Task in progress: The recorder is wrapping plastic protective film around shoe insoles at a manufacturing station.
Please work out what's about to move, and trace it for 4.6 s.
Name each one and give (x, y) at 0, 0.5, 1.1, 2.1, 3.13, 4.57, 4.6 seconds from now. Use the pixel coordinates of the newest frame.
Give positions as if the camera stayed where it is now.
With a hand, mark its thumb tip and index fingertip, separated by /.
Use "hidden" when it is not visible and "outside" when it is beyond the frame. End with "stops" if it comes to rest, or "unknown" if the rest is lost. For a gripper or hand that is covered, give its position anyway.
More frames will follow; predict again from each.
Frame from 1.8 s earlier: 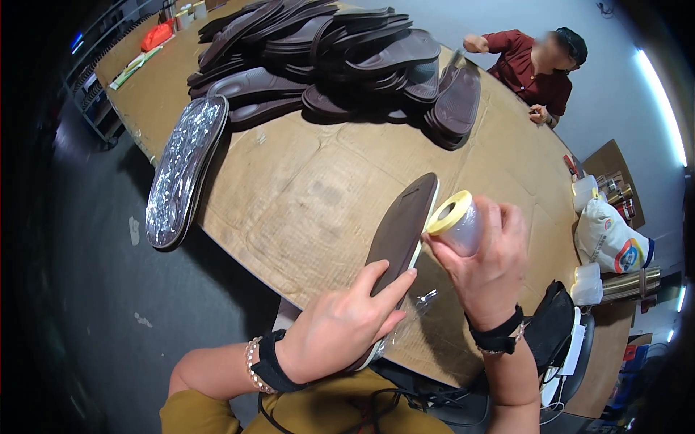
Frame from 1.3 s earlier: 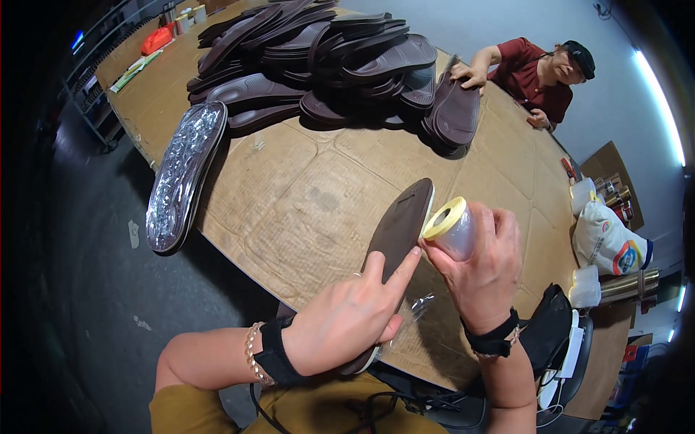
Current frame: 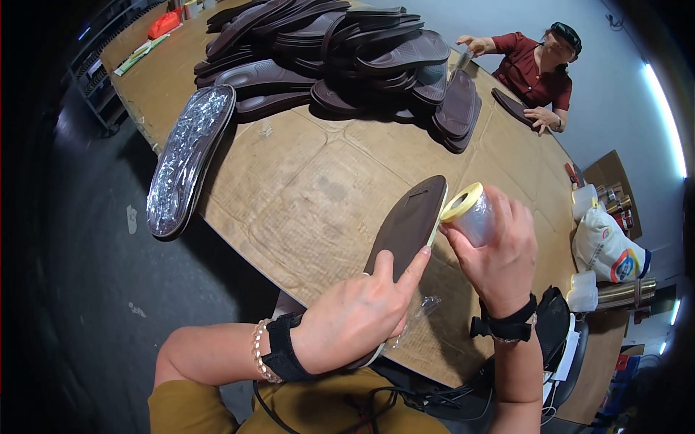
brown shoe insole with clear film: (395, 258) (394, 257) (394, 258) (388, 272) (398, 274) (411, 290) (413, 293)
plastic film roll with yellow end: (472, 216) (470, 215) (467, 213) (463, 204) (462, 202) (476, 240) (478, 243)
left hand: (393, 313)/(419, 252) (394, 312)/(421, 247) (393, 306)/(424, 232) (416, 231)/(440, 167) (425, 222)/(435, 183) (424, 239)/(442, 186) (426, 241)/(444, 188)
right hand: (452, 230)/(483, 189) (451, 227)/(483, 188) (444, 224)/(476, 186) (438, 220)/(472, 178) (435, 223)/(477, 185) (465, 207)/(474, 213) (466, 208)/(473, 216)

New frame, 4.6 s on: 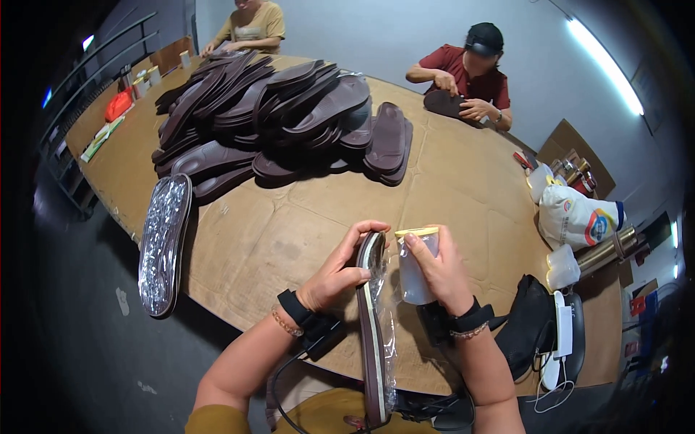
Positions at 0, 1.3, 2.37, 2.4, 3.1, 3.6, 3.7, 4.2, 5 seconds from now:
brown shoe insole with clear film: (375, 322) (352, 326) (354, 336) (355, 336) (354, 335) (359, 331) (365, 332) (366, 342) (363, 337)
plastic film roll with yellow end: (419, 265) (519, 254) (514, 271) stops
left hand: (371, 276)/(382, 223) (327, 296)/(306, 220) (291, 308)/(290, 285) (299, 311)/(298, 288) outside (376, 356)/(377, 354) (363, 344)/(366, 332) (355, 340)/(372, 320) (353, 334)/(358, 322)
right hand: (405, 236)/(420, 238) (515, 256)/(509, 241) (390, 349)/(388, 325) (392, 350)/(388, 332) (384, 370)/(388, 351) (390, 372)/(384, 369) (392, 373)/(386, 371) (388, 376)/(389, 371) (389, 374)/(389, 366)

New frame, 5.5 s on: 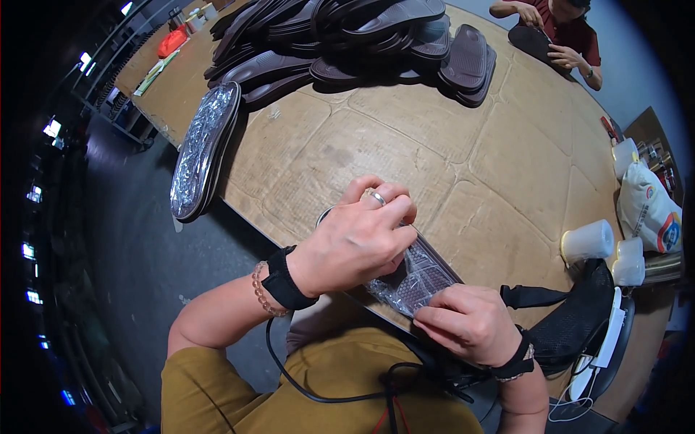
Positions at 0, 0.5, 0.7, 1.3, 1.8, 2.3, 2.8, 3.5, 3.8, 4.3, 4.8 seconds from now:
brown shoe insole with clear film: (402, 273) (400, 270) (402, 270) (391, 270) (387, 262) (387, 263) (391, 269) (400, 268) (402, 269) (396, 269) (401, 268)
left hand: (391, 253)/(399, 244) (383, 267)/(398, 222) (379, 258)/(399, 218) (384, 229)/(392, 220) (330, 225)/(336, 205) (337, 225)/(348, 203) (328, 233)/(344, 208) (389, 253)/(374, 251) (375, 250)/(366, 249) (364, 275)/(359, 265) (379, 268)/(363, 245)
right hand: (420, 326)/(424, 317) (421, 325)/(422, 316) (418, 325)/(420, 316) (401, 291)/(407, 274) (401, 280)/(401, 247) (397, 263)/(383, 223) (404, 254)/(397, 245) (420, 254)/(405, 238) (419, 251)/(409, 241) (400, 243)/(412, 232) (402, 223)/(418, 220)

